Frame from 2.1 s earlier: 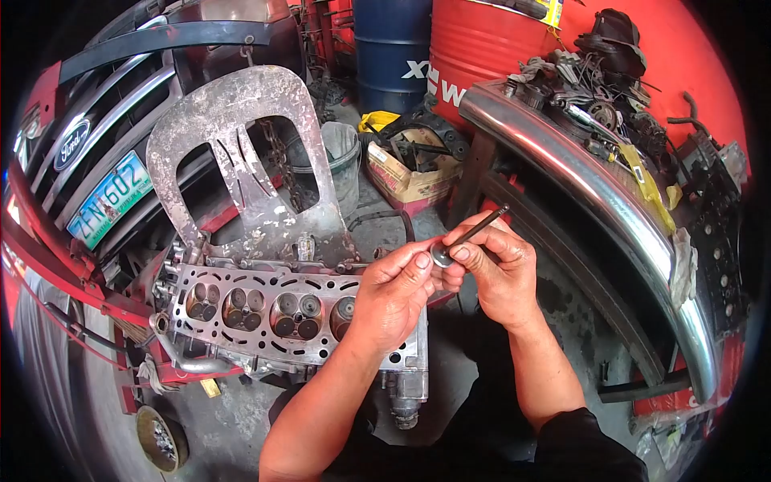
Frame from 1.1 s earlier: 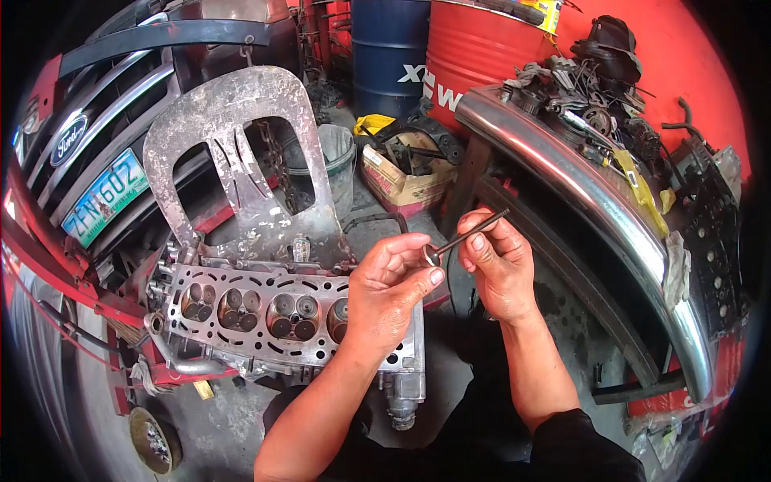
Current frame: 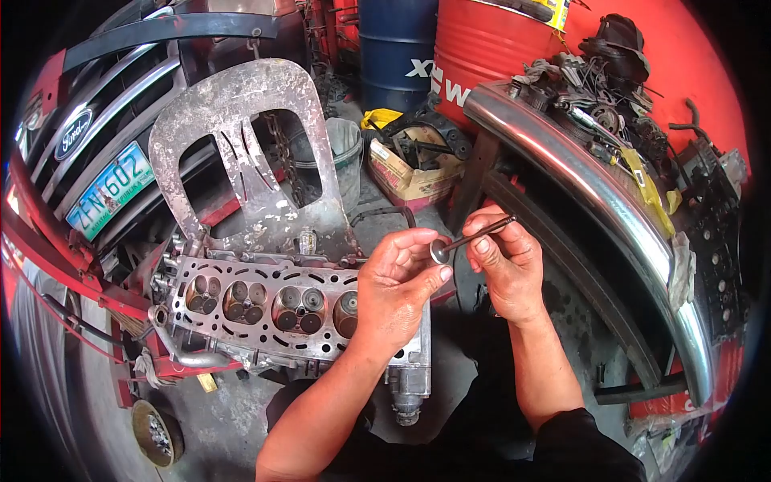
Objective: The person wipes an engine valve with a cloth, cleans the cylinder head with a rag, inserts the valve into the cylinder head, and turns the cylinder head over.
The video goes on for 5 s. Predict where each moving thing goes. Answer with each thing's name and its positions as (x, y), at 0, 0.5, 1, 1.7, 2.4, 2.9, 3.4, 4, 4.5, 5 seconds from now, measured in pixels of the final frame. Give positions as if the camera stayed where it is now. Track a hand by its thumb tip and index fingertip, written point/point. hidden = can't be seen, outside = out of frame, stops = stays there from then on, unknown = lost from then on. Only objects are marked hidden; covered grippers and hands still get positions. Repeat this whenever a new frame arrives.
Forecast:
engine valve: (470, 236) (470, 237) (471, 239) (475, 246) (478, 252) (474, 266) (456, 298) (441, 307) (431, 305) (413, 299)
left hand: (448, 272)/(433, 233) (447, 271)/(433, 234) (453, 276)/(440, 241) (434, 266)/(436, 250) (431, 267)/(431, 252) (424, 269)/(438, 249) (411, 274)/(426, 253) (411, 274)/(431, 256) (408, 273)/(426, 255) (393, 271)/(400, 258)
right hand: (476, 241)/(467, 230) (477, 239)/(466, 231) (474, 241)/(471, 246) (479, 245)/(471, 250) (487, 249)/(472, 250) (486, 267)/(472, 270) (456, 301)/(441, 315) (450, 319)/(428, 323) (443, 326)/(422, 323) (429, 319)/(401, 315)

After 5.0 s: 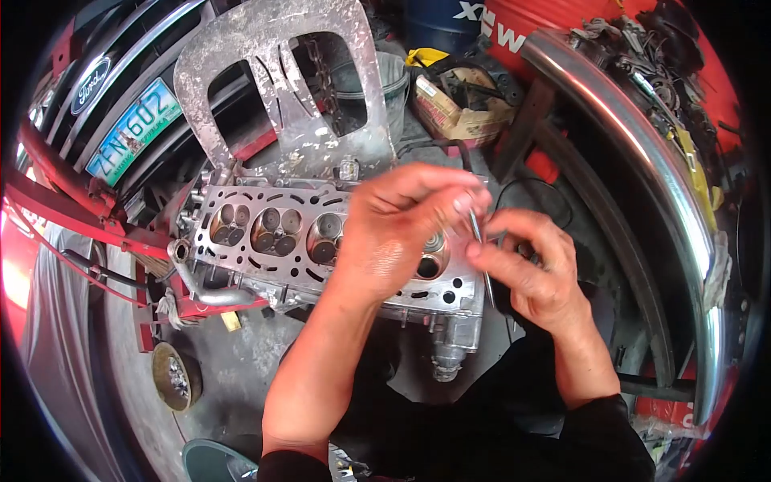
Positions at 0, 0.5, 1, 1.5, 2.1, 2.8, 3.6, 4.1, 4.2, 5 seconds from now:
engine valve: (477, 235) (419, 213) (427, 240) (436, 244) (434, 264) (426, 265) stops
aluminium cylinder head: (328, 251) (328, 251) (328, 251) (328, 251) (328, 251) (328, 251) (314, 250) (319, 247) (319, 245) (308, 251)
left hand: (464, 196)/(471, 182) (422, 224)/(411, 204) (428, 247)/(426, 222) (431, 256)/(432, 232) (435, 264)/(439, 248) (301, 294)/(320, 290) (386, 308)/(405, 281) (397, 307)/(411, 285) (397, 308)/(414, 285) (398, 309)/(395, 288)
right hand: (493, 260)/(469, 250) (496, 220)/(490, 181) (489, 217)/(481, 185) (486, 216)/(478, 191) (465, 223)/(459, 208) (454, 276)/(452, 247) (431, 322)/(430, 254) (431, 317)/(430, 246) (430, 317)/(433, 243) (451, 297)/(439, 242)

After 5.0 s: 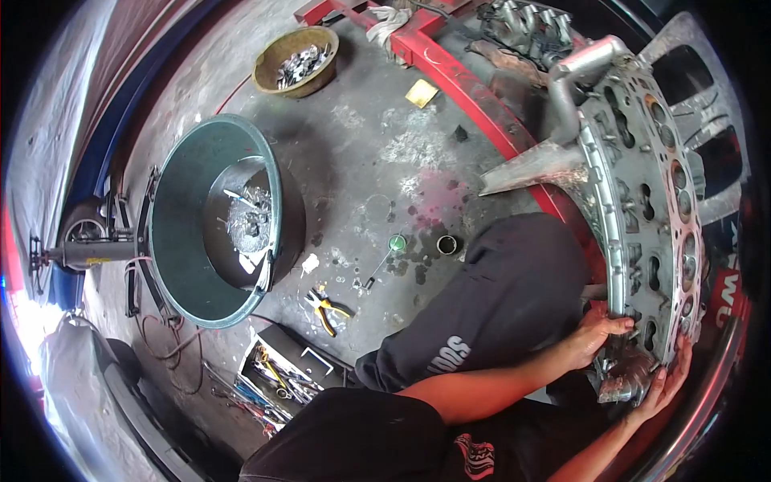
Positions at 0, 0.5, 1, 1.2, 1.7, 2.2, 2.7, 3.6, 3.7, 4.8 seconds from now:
aluminium cylinder head: (644, 211) (644, 209) (646, 254) (642, 245) (643, 227) stops
dirty white rag: outside outside outside outside outside outside outside outside outside (589, 450)
short black rubber hose: hidden hidden hidden hidden hidden hidden hidden (525, 405) (557, 388) (601, 476)
left hand: (629, 324)/(631, 306) (632, 321)/(621, 301) (569, 397)/(555, 396) (609, 356)/(590, 346) (344, 307)/(348, 308) (372, 303)/(375, 307) (383, 292)/(387, 298) (532, 402)/(518, 393) (514, 420)/(512, 402) (571, 470)/(577, 467)
right hand: (666, 372)/(688, 343) (665, 367)/(689, 338) (668, 378)/(688, 347) (661, 391)/(676, 367) (492, 322)/(502, 320) (476, 329)/(485, 319) (462, 349)/(468, 339) (519, 421)/(521, 415) (518, 444)/(517, 436) (594, 481)/(595, 465)

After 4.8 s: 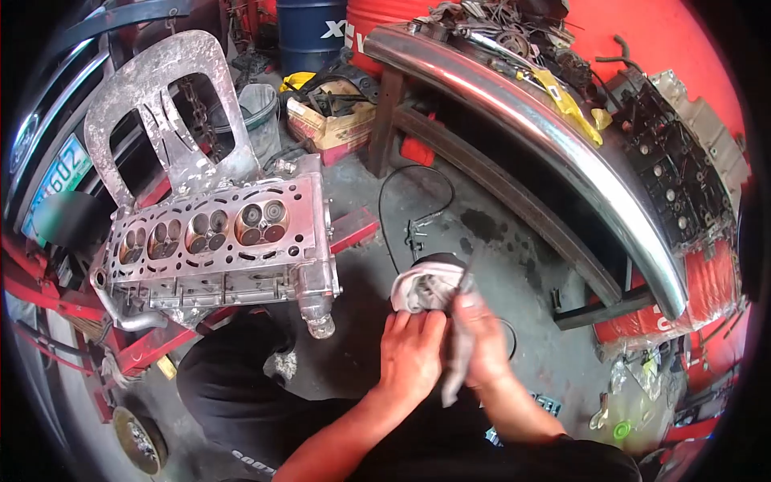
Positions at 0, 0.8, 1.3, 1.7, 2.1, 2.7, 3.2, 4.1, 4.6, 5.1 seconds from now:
dirty white rag: (434, 295) (618, 152) (530, 200) (530, 200) (530, 200) (530, 200) (530, 200) (530, 200) hidden hidden
short black rubber hose: (467, 275) (371, 358) (364, 350) (321, 352) (323, 337) (318, 324) (324, 311) (325, 309) (317, 311) (305, 323)
left hand: (442, 331)/(437, 325) (343, 399)/(346, 389) (352, 375)/(351, 369) (324, 360)/(323, 345) (294, 306)/(297, 307) (291, 286)/(297, 278) (296, 274)/(305, 259) (289, 270)/(296, 255) (281, 268)/(294, 252) (277, 274)/(288, 258)
right hand: (465, 295)/(452, 287) (609, 157)/(614, 147) (381, 352)/(364, 314) (320, 357)/(310, 337) (271, 272)/(265, 211) (274, 288)/(253, 228) (267, 291)/(259, 227) unknown

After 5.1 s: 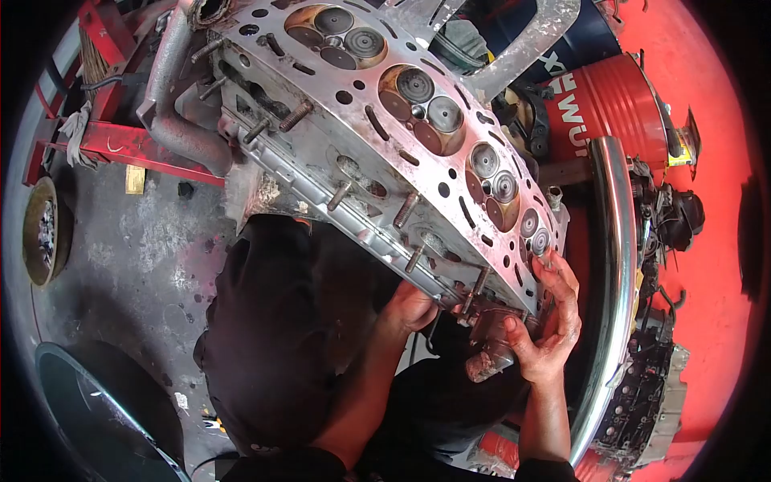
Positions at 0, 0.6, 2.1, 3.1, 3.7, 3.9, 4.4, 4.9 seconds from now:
short black rubber hose: (431, 334) (439, 338) (444, 335) (445, 336) (434, 336) (431, 334) (443, 330) (448, 334)
left hand: (449, 266)/(461, 255) (448, 282)/(462, 276) (432, 268)/(461, 263) (438, 272)/(465, 264) (446, 291)/(464, 283) (454, 292)/(465, 282) (449, 279)/(463, 262) (449, 279)/(459, 271)
right hand: (504, 320)/(543, 268) (505, 318)/(543, 268) (506, 316)/(541, 268) (500, 322)/(537, 263) (503, 325)/(547, 257) (504, 324)/(549, 252) (508, 314)/(542, 260) (508, 315)/(531, 263)

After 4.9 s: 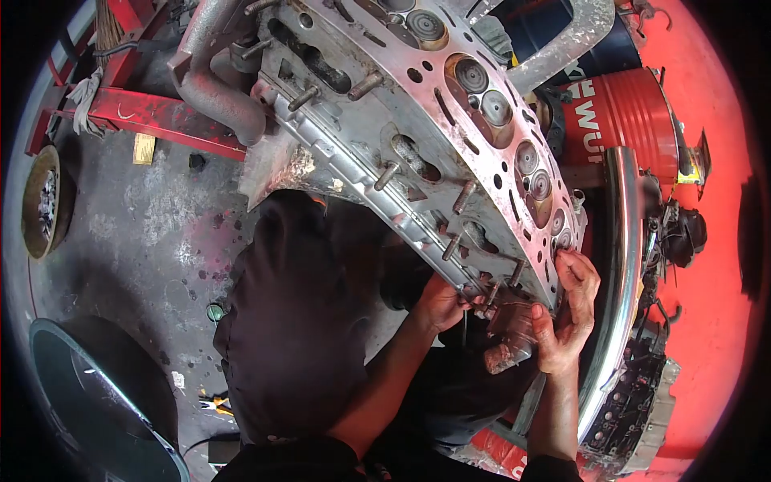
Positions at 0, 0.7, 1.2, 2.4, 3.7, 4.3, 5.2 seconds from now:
aluminium cylinder head: (446, 163) (446, 163) (444, 152) (514, 134) (517, 112) (557, 127) (584, 162)
short black rubber hose: (465, 325) (469, 329) (432, 335) (484, 256) (513, 249) outside hidden
left hand: (470, 270)/(480, 263) (466, 265)/(485, 257) (422, 264)/(424, 269) (517, 254)/(509, 269) (542, 237)/(537, 264) outside outside
right hand: (532, 309)/(557, 261) (533, 307)/(558, 260) (503, 370)/(565, 300) (588, 299)/(625, 237) (619, 255)/(629, 228) (609, 292)/(632, 224) (631, 284)/(628, 214)

